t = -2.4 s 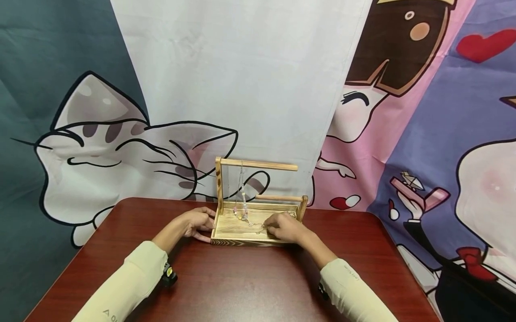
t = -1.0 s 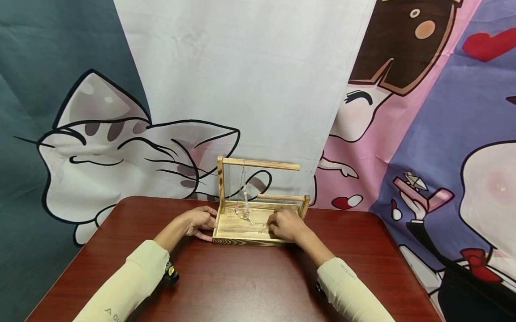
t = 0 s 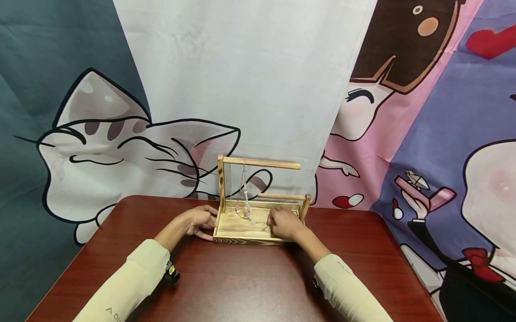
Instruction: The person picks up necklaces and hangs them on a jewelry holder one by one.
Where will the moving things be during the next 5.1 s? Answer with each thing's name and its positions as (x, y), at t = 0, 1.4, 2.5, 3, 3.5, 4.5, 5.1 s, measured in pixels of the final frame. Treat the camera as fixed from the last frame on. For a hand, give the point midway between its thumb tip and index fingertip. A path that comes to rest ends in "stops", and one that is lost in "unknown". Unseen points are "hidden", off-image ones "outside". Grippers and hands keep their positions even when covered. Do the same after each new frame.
right hand: (271, 223) (272, 225) (264, 227) (267, 219) (265, 221) (266, 227) (266, 234)

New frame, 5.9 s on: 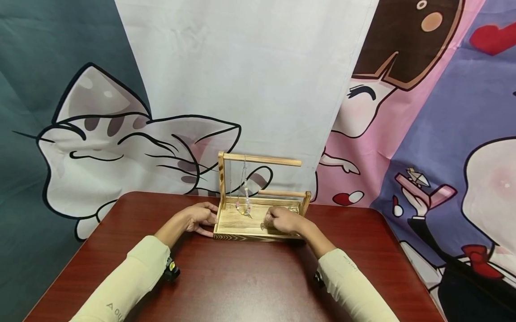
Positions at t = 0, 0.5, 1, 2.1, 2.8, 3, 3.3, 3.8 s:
thin pendant necklace: (264, 224) (263, 224) (260, 226) (266, 219) (277, 199) (283, 193) (288, 185) (296, 169)
right hand: (267, 220) (269, 219) (263, 223) (269, 211) (281, 186) (286, 180) (292, 174) (301, 158)

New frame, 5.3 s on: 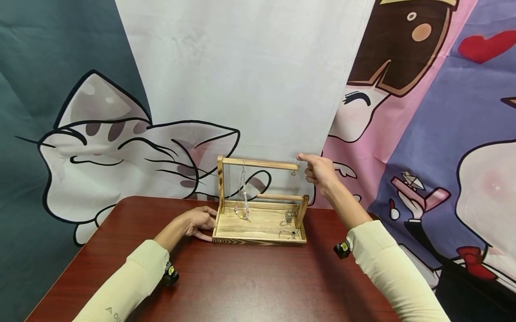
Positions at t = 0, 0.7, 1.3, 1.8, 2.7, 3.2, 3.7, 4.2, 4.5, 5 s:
thin pendant necklace: (295, 168) (281, 169) (266, 170) (257, 172) stops
right hand: (297, 156) (283, 158) (266, 161) (256, 163) (256, 168) (260, 177) (265, 187) (262, 199) (262, 207) (266, 219)

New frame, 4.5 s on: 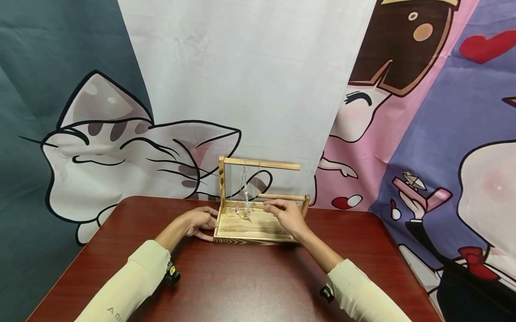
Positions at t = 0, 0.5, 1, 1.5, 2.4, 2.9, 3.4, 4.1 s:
silver chain necklace: hidden hidden (288, 217) (283, 216) (265, 218) (262, 224) stops
right hand: (263, 206) (267, 219) (275, 217) (265, 221) (243, 224) (263, 219) (268, 224) (275, 227)

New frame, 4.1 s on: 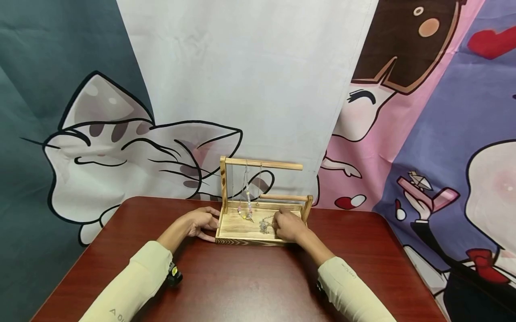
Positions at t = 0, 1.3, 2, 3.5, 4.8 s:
silver chain necklace: (266, 224) (270, 220) (277, 212) (299, 171) (300, 167)
right hand: (277, 228) (275, 210) (281, 189) (307, 137) (305, 136)

